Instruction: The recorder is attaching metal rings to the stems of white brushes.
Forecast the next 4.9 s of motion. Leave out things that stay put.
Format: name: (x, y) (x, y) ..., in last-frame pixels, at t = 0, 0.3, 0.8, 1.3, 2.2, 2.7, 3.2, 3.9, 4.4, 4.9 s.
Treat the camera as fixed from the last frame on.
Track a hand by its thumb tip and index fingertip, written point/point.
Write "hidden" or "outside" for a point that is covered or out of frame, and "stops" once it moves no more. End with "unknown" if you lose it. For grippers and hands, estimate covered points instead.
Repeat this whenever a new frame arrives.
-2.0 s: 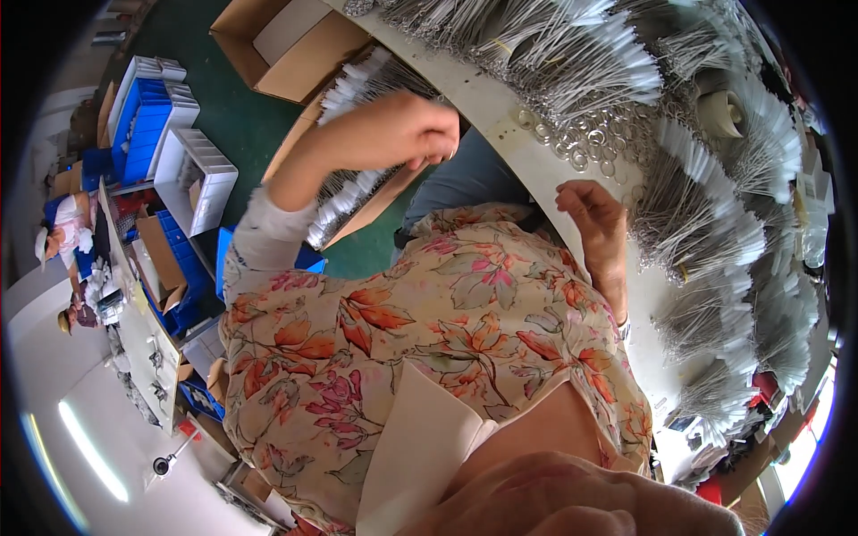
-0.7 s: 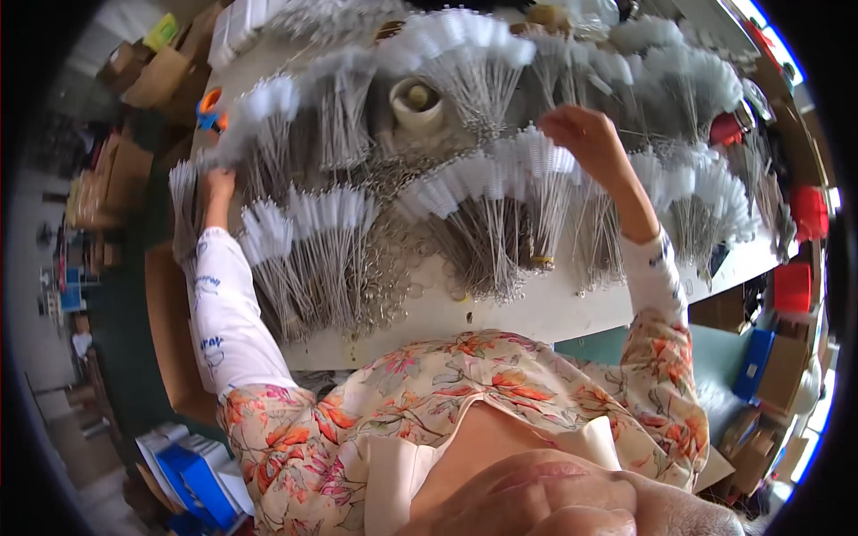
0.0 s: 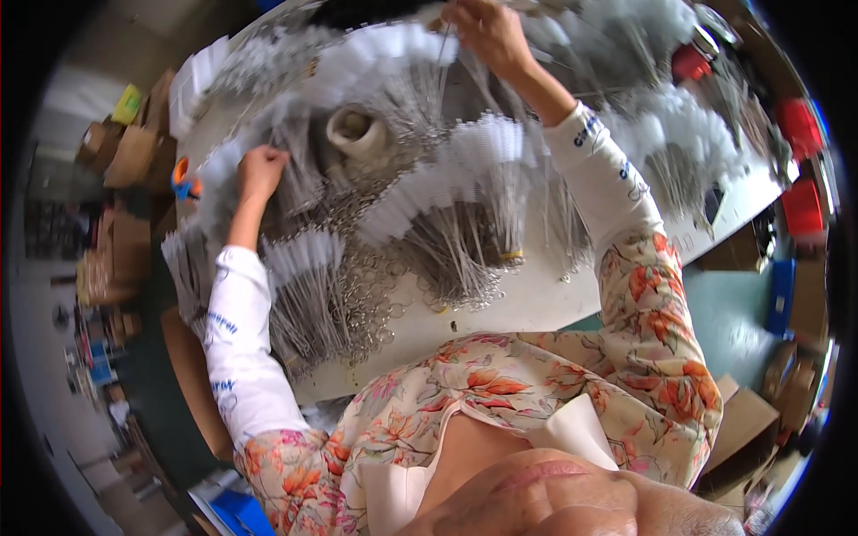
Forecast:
bunch of white wire brushes: hidden (182, 135) (208, 251) (221, 300) (240, 273) (407, 347) (616, 234) (502, 339) (616, 289) (506, 319)
left hand: (286, 154)/(276, 159) (205, 155)/(208, 156) (221, 282)/(231, 265) (237, 334)/(251, 320) (291, 301)/(303, 281) (395, 291)/(392, 286) (450, 326)/(450, 310) (457, 352)/(453, 343) (422, 308)/(415, 304) (405, 303)/(403, 298)
right hand: (456, 14)/(453, 12) (583, 34)/(587, 32) (584, 48)/(588, 46) (515, 3)/(510, 9) outside (422, 238)/(401, 242) (546, 284)/(547, 282) (471, 345)/(479, 350) (538, 301)/(533, 301) (458, 319)/(460, 316)

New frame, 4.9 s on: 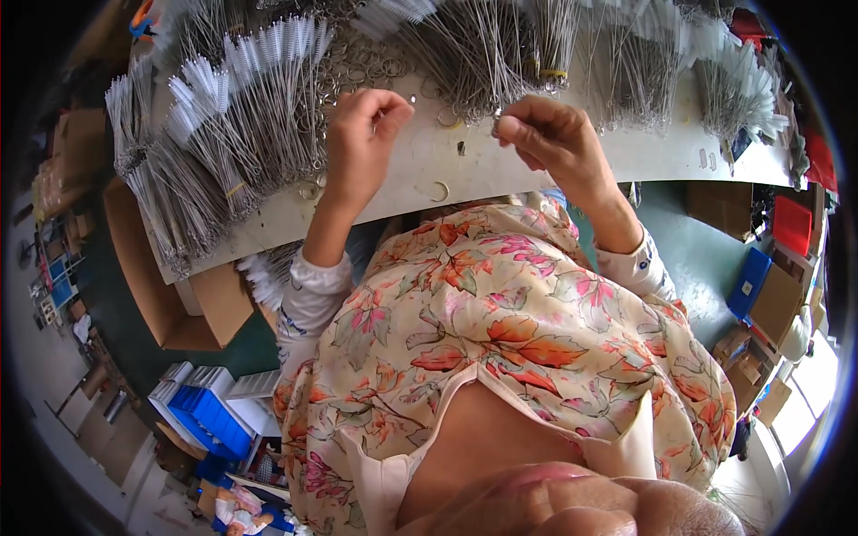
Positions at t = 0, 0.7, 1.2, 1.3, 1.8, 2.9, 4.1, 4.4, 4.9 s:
bunch of white wire brushes: (543, 158) (554, 128) (436, 142) (432, 143) (513, 156) (467, 159) stops
metal ring: (406, 102) (398, 145) (389, 125) (387, 127) (376, 147) (362, 170) (362, 170) (362, 170) hidden
bunch of white wire brushes: hidden hidden hidden hidden hidden hidden (134, 128) (210, 81) (309, 139)
left hand: (409, 111)/(404, 108) (393, 157)/(391, 120) (380, 138)/(376, 99) (378, 136)/(377, 96) (312, 87)/(306, 73) (174, 200)/(174, 203) (154, 149)/(162, 135) (183, 124)/(205, 107) (415, 27)/(403, 10)
right hand: (500, 130)/(495, 133) (417, 188)/(413, 177) (406, 119)/(402, 134) (402, 120)/(401, 132) (391, 147)/(381, 143) (674, 4)/(661, 1) (743, 98)/(746, 100) unknown

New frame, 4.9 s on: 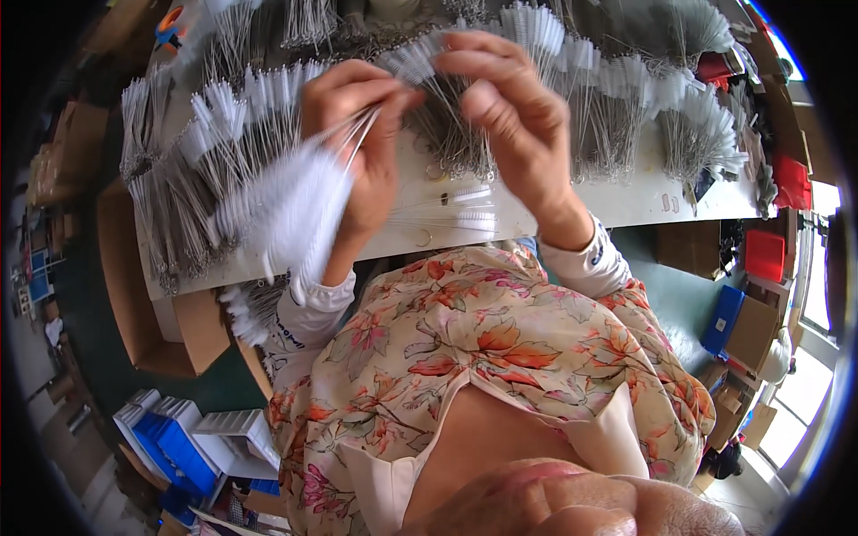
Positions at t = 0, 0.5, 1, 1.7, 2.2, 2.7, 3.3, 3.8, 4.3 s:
bunch of white wire brushes: (442, 214) (442, 214) (442, 214) (463, 194) hidden hidden (360, 184) (390, 201) (273, 288)
metal ring: hidden hidden hidden (365, 203) (378, 200) (382, 166) (360, 150) (371, 170) (237, 243)
bunch of white wire brushes: (306, 194) (465, 187) (480, 241) (488, 207) (424, 207) (404, 175) (386, 164) (394, 194) (257, 303)
left hand: (402, 101)/(394, 85) (445, 209)/(363, 53) (459, 249)/(451, 218) (363, 205)/(360, 206) (365, 200)/(378, 180) (368, 175)/(364, 140) (342, 144)/(357, 140) (348, 161)/(356, 147) (227, 254)/(249, 241)
right hand: (463, 95)/(448, 53) (433, 158)/(419, 157) (458, 222)/(459, 231) (399, 222)/(393, 217) (404, 201)/(404, 215) (395, 160)/(390, 170) (394, 159)/(386, 156) (389, 174)/(382, 168) (390, 237)/(386, 234)

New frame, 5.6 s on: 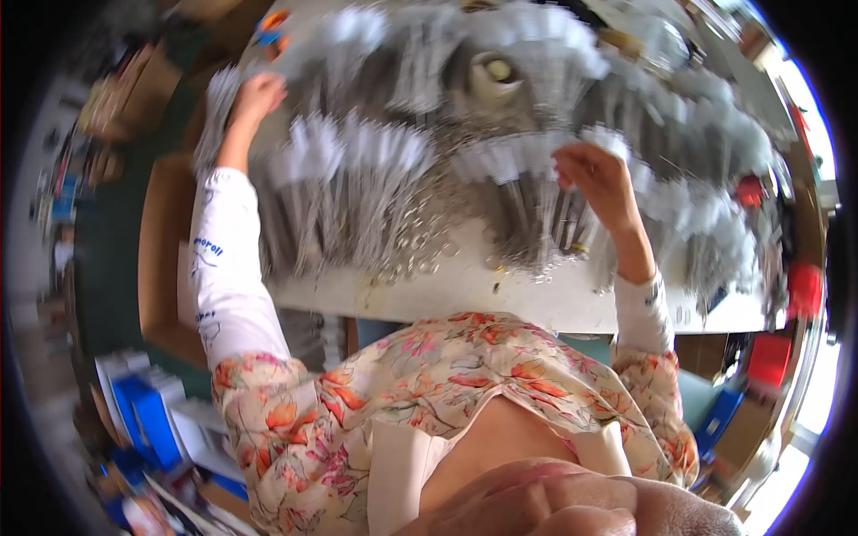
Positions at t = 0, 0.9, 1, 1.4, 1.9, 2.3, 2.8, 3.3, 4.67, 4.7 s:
bunch of white wire brushes: hidden outside outside (396, 27) outside (322, 132) (438, 70) (526, 299) (522, 277) (518, 278)
left hand: (281, 81)/(282, 86) (244, 35)/(247, 33) (309, 23)/(308, 28) (386, 59)/(377, 67) outside (303, 179)/(325, 176) (486, 158)/(492, 133) (548, 262)/(560, 256) (451, 224)/(447, 220) (457, 229)/(454, 224)
right hand: (561, 160)/(553, 154) (683, 63)/(678, 61) (692, 80)/(687, 75) (675, 131)/(677, 130) (651, 72)/(647, 70) (592, 70)/(594, 66) (644, 53)/(611, 49) (579, 204)/(561, 202) (514, 264)/(505, 260) (504, 261)/(495, 257)

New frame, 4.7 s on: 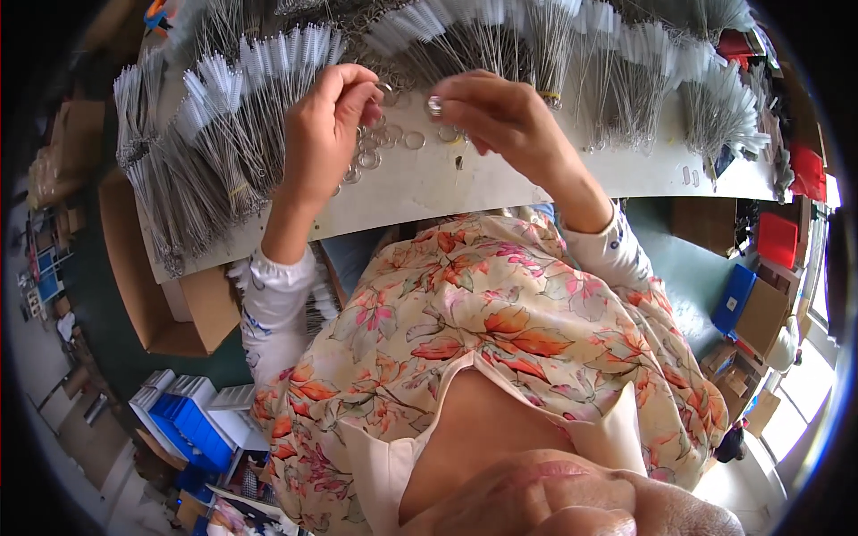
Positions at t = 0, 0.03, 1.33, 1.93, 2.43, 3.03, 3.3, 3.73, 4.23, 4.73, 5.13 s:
bunch of white wire brushes: (476, 131) (469, 132) (408, 149) (500, 152) (462, 163) stops
metal ring: (386, 92) (386, 97) (374, 134) (378, 131) (365, 186) (365, 186) (365, 186) (365, 186) (365, 186) (365, 186) hidden
bunch of white wire brushes: hidden hidden hidden hidden hidden (129, 157) (168, 167) (149, 180) (122, 180) (155, 129) (418, 3)
left hand: (375, 91)/(370, 89) (380, 93)/(375, 89) (361, 138)/(368, 100) (358, 132)/(371, 100) (279, 98)/(272, 102) (178, 166)/(174, 173) (185, 185)/(186, 190) (175, 194)/(177, 197) (138, 203)/(139, 192) (170, 147)/(187, 131) (421, 59)/(428, 30)
right hand: (456, 114)/(446, 113) (442, 111)/(432, 111) (389, 143)/(387, 139) (394, 136)/(387, 127) (438, 65)/(443, 58) (633, 3)/(617, 1) (602, 40)/(610, 44) (577, 44)/(584, 45) (738, 99)/(734, 96) (745, 58)/(746, 64) (436, 37)/(417, 31)

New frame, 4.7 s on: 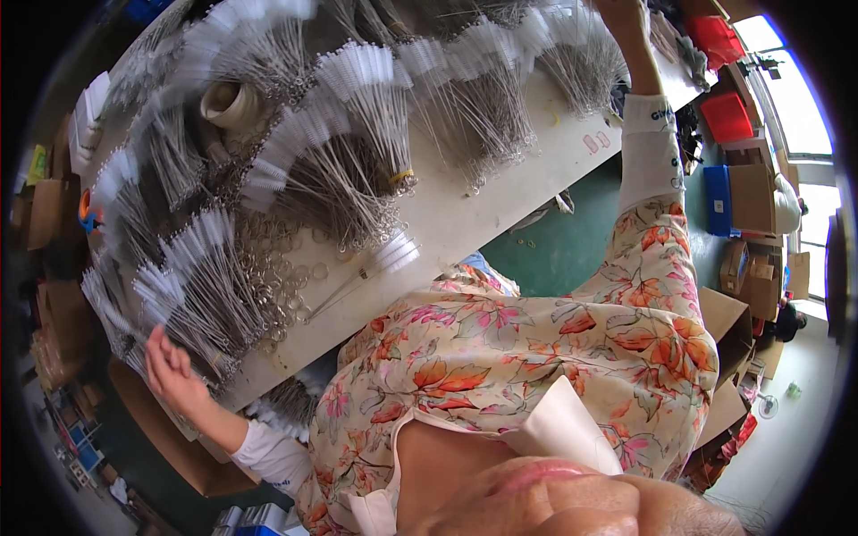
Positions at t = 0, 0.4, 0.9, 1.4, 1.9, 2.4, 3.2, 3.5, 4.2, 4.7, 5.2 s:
bunch of white wire brushes: (367, 272) (367, 272) (367, 272) (367, 272) (373, 248) (386, 248) (320, 304) (299, 302) (299, 298) (264, 340) (259, 426)
metal ring: (302, 322) hidden hidden hidden (312, 297) (292, 292) (253, 334) (236, 337) (243, 315) (226, 385) (226, 469)
bunch of white wire brushes: (134, 328) (247, 190) (338, 237) (373, 293) (450, 237) (407, 249) (305, 290) (284, 304) (285, 292) (263, 346) (254, 439)
left hand: (151, 340)/(158, 321) (278, 226)/(269, 203) (320, 263)/(270, 246) (339, 309)/(324, 296) (316, 288)/(310, 295) (302, 298)/(307, 283) (273, 312)/(257, 295) (254, 309)/(236, 291) (253, 296)/(254, 286) (220, 344)/(231, 326) (215, 426)/(225, 412)
right hand: outside (269, 219)/(259, 215) (307, 197)/(296, 213) (334, 294)/(343, 301) (392, 265)/(386, 263) (351, 292)/(350, 289) (288, 296)/(290, 298) (266, 304)/(266, 302) (272, 290)/(271, 287) (266, 329)/(259, 323) (283, 339)/(281, 331)

